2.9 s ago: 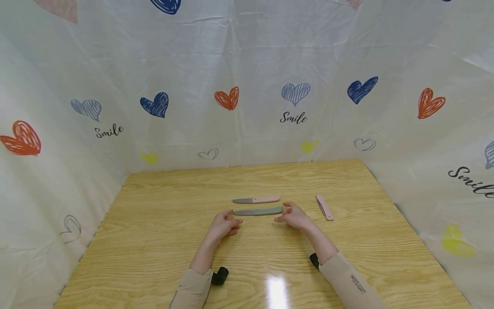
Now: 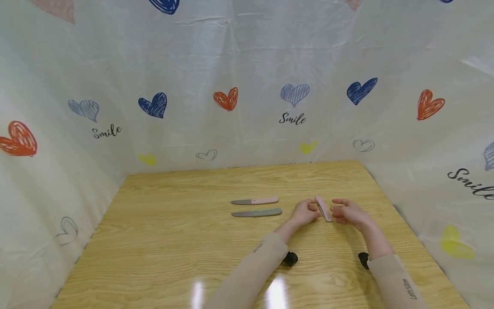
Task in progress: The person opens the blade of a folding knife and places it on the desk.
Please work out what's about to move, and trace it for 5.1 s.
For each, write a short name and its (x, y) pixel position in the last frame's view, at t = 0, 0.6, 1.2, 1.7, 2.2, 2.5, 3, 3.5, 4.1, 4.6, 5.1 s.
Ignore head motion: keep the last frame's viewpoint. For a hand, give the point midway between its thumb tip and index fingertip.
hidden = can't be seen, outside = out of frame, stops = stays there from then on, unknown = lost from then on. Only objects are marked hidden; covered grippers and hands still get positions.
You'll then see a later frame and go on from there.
pink folding knife: (324, 209) (325, 211) (324, 207) (310, 202) (292, 205) (280, 210) (266, 216) stops
left hand: (318, 210) (322, 210) (320, 204) (306, 195) (288, 198) (275, 202) (262, 208) (259, 211) stops
right hand: (332, 207) (331, 209) (325, 206) (311, 199) (290, 197) (277, 199) (263, 204) stops

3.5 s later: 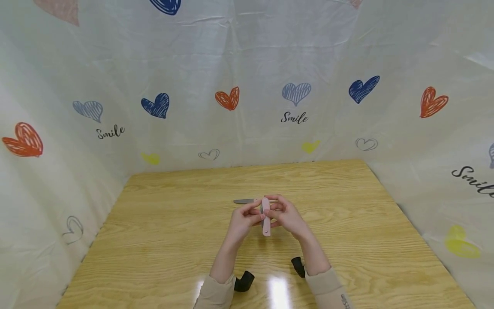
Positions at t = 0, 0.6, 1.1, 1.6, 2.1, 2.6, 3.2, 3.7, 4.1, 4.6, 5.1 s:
left hand: (261, 210) (261, 210) (260, 209) (259, 208) (260, 208) (257, 206) (255, 206) (251, 205) (248, 203) (243, 203) (237, 204)
right hand: (262, 206) (262, 206) (262, 206) (264, 205) (265, 204) (267, 203) (270, 203) (273, 203) (275, 201) stops

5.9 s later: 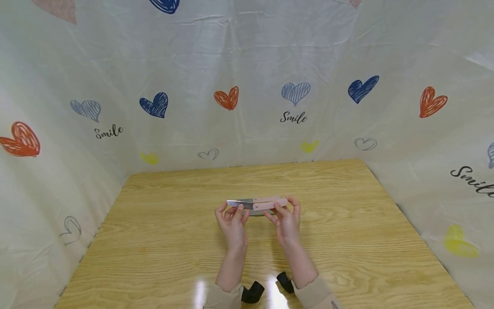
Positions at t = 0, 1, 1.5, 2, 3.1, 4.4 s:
pink folding knife: (257, 206) (257, 206) (258, 205) (258, 204) (261, 214) (260, 228)
left hand: (232, 205) (231, 207) (232, 209) (232, 208) (233, 221) (234, 236)
right hand: (279, 201) (280, 204) (280, 203) (279, 204) (282, 221) (282, 235)

